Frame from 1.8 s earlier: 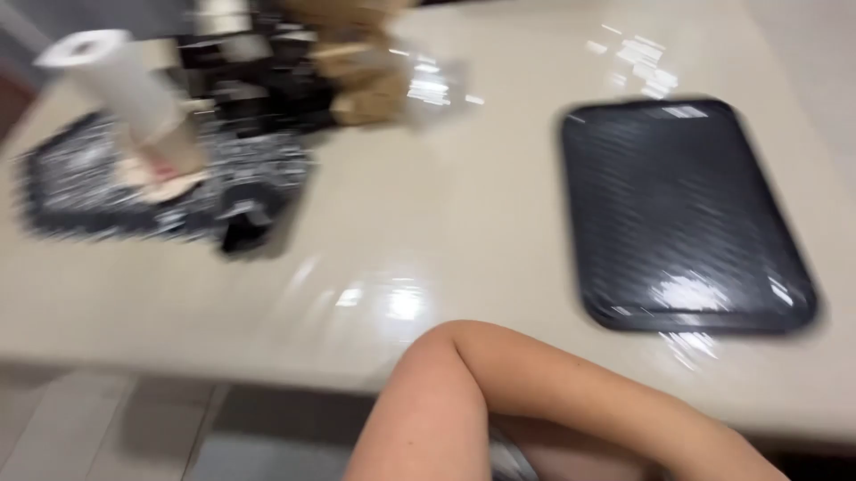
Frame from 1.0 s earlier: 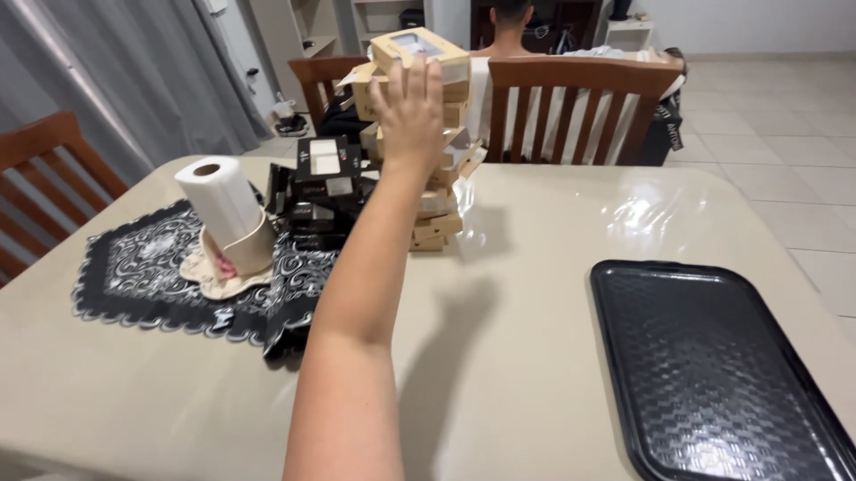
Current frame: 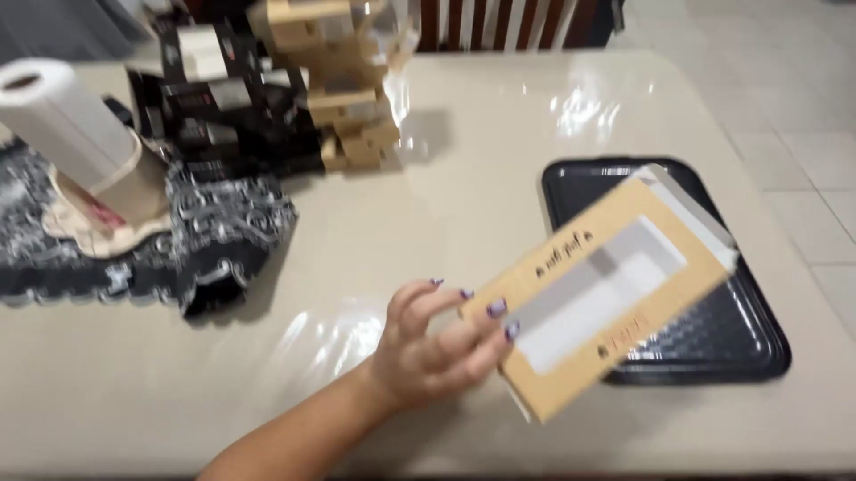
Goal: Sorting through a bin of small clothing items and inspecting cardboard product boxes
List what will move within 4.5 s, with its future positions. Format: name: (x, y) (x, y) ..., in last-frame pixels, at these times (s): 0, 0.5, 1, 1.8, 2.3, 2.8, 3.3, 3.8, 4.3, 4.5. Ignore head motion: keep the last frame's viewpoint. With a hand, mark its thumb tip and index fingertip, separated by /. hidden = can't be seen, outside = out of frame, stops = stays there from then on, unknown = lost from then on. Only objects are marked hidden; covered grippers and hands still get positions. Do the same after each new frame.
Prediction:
tan cardboard window box: (599, 294) (566, 235) (583, 262) (593, 260) (573, 269) (574, 271) (548, 261) (550, 254) (525, 278) (518, 271)
left hand: (498, 335)/(496, 335) (455, 298)/(451, 275) (473, 308)/(461, 267) (480, 351)/(479, 309) (477, 321)/(460, 283) (468, 307)/(430, 285) (443, 280)/(475, 299) (468, 300)/(450, 271) (483, 318)/(470, 292) (480, 307)/(457, 256)
right hand: (793, 480)/(756, 414) (569, 261)/(567, 266) (558, 297)/(558, 277) (577, 304)/(562, 290) (549, 315)/(547, 294) (545, 314)/(543, 288) (550, 302)/(549, 290) (562, 293)/(554, 288) (543, 292)/(540, 295) (537, 305)/(536, 285)

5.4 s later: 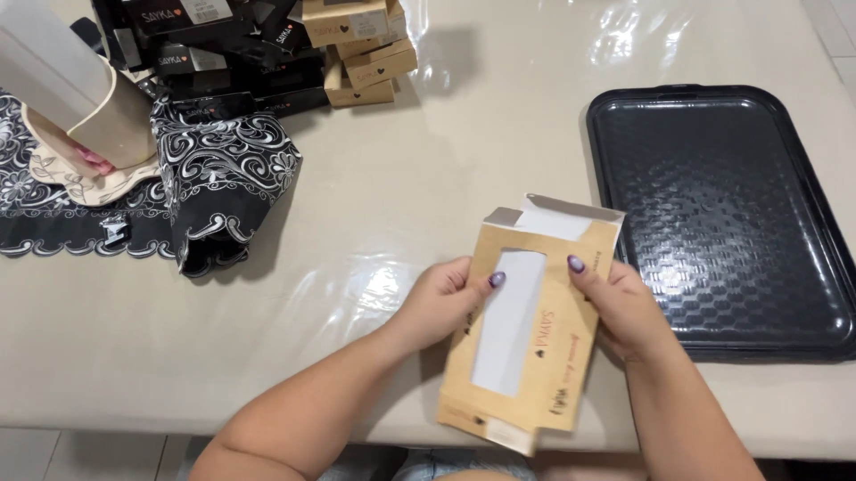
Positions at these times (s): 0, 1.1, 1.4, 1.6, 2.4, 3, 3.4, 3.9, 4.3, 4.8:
tan cardboard window box: (524, 325) (525, 224) (498, 247) (515, 280) (536, 318) (467, 229) (178, 230) (108, 336) stops
left hand: (502, 275)/(500, 284) (502, 265)/(498, 275) (491, 245)/(485, 257) (496, 255)/(489, 271) (510, 293)/(500, 308) (406, 217)/(411, 194) (120, 265)/(57, 270) (81, 307)/outside outside outside
right hand: (549, 267)/(543, 281) (541, 278)/(538, 264) (535, 286)/(526, 283) (530, 286)/(528, 290) (535, 279)/(567, 245) (597, 243)/(594, 224) (567, 241)/(574, 229) (551, 254)/(553, 243) (547, 268)/(546, 257) (546, 270)/(539, 263)

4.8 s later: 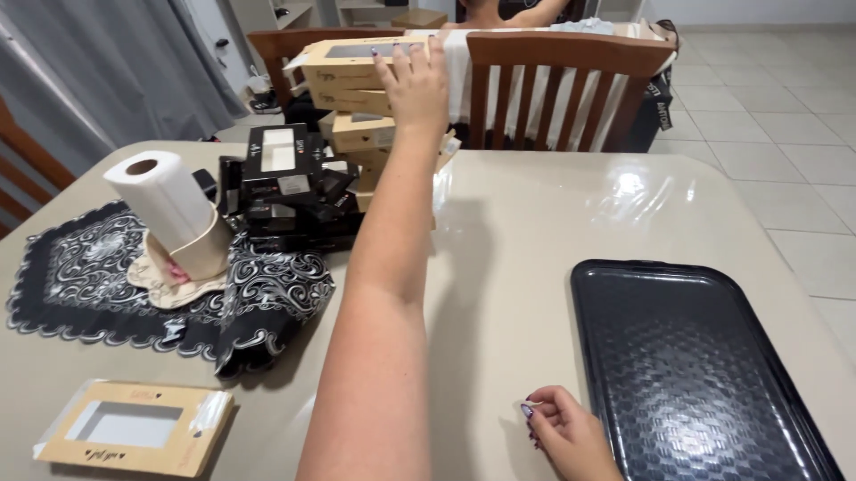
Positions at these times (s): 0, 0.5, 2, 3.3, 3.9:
tan cardboard window box: (368, 64) (480, 78) (597, 348) (605, 362) (612, 357)
left hand: (430, 84)/(438, 33) (502, 155)/(520, 147) (499, 407)/(505, 372) (512, 430)/(506, 357) (516, 419)/(514, 366)
right hand: (535, 413)/(529, 405) (538, 404)/(531, 395) (567, 415)/(576, 382) (607, 397)/(600, 368) (621, 397)/(614, 373)

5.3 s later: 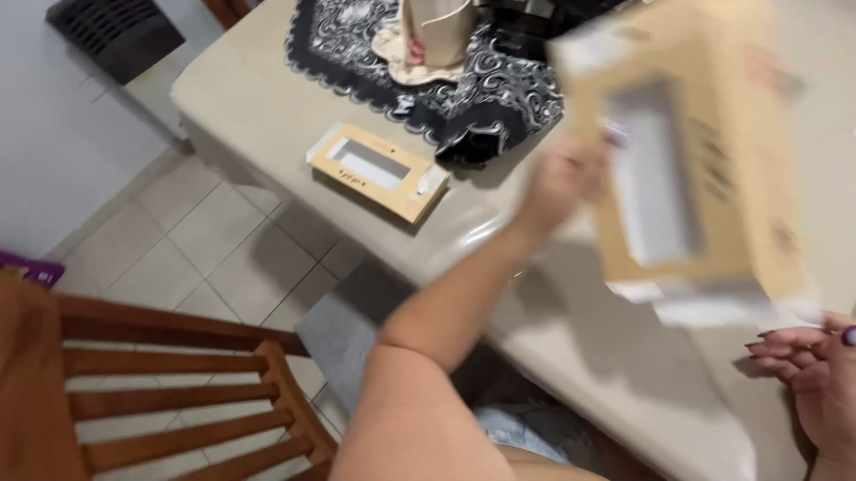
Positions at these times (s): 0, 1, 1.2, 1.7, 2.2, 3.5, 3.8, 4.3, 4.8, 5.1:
tan cardboard window box: (682, 167) (376, 156) stops
left hand: (594, 156)/(598, 159) outside/(467, 19) outside outside outside (765, 321)/(774, 244) (766, 317)/(780, 245) (763, 312)/(772, 248) (737, 312)/(776, 248) (746, 299)/(774, 248)
right hand: (845, 328)/(801, 305) (750, 335)/(739, 324) (747, 336)/(737, 326) (745, 332)/(735, 324) (847, 326)/(795, 302) outside outside outside/(826, 355) outside outside

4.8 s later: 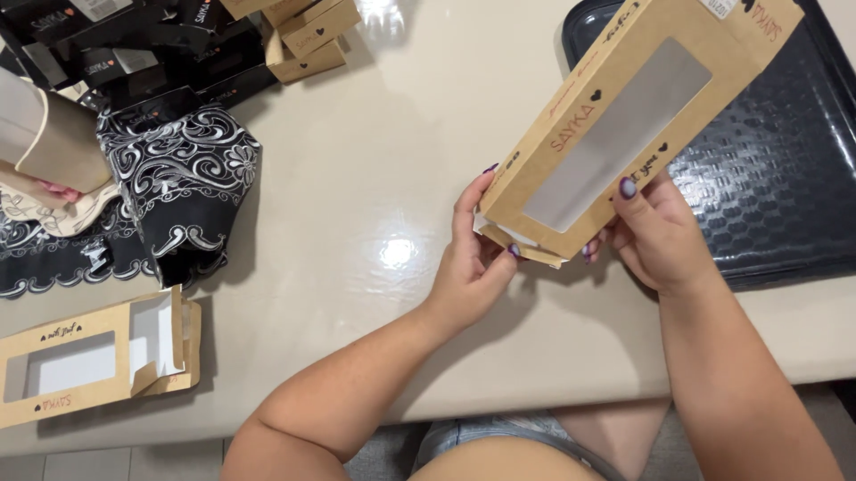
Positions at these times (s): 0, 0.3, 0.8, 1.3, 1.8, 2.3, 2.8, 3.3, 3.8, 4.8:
tan cardboard window box: (622, 131) (632, 123) (612, 135) (549, 195) (574, 267) (512, 188) outside (44, 354) stops
tan cardboard window box: hidden hidden hidden hidden hidden hidden hidden hidden outside (608, 174)
left hand: (507, 252)/(490, 176) (500, 243)/(489, 177) (508, 259)/(525, 214) (513, 233)/(514, 240) (528, 245)/(524, 267) (449, 232)/(433, 261) outside outside outside (525, 250)/(542, 230)
right hand: (625, 183)/(607, 152) (652, 169)/(637, 134) (633, 181)/(640, 142) (592, 212)/(590, 171) (611, 186)/(598, 178) (637, 177)/(625, 176) (596, 171)/(578, 163) (581, 173)/(585, 180) (577, 195)/(575, 199) (677, 177)/(621, 149)

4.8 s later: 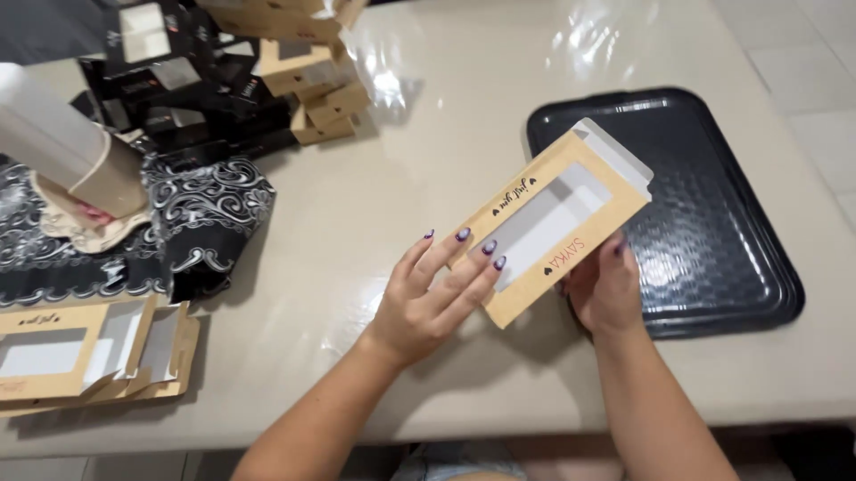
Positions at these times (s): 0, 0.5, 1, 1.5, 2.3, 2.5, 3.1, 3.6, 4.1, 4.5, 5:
tan cardboard window box: (551, 227) (547, 203) (556, 226) (557, 217) (526, 244) (523, 234) (526, 221) (536, 211) (550, 204) (524, 227) (507, 243)
left hand: (486, 281)/(500, 266) (448, 278)/(442, 250) (442, 282)/(436, 247) (438, 275)/(404, 251) (467, 297)/(462, 268) (458, 284)/(452, 249) (457, 279)/(465, 246) (435, 256)/(437, 258) (470, 318)/(488, 318) (439, 262)/(451, 248) (471, 282)/(473, 259)
right hand: (615, 238)/(575, 215) (603, 223)/(595, 207) (579, 263)/(581, 212) (576, 265)/(582, 224) (558, 259)/(538, 237) (548, 268)/(538, 248) (550, 262)/(547, 228) (557, 247)/(562, 221) (565, 244)/(558, 219) (549, 260)/(547, 228) (532, 259)/(538, 235)

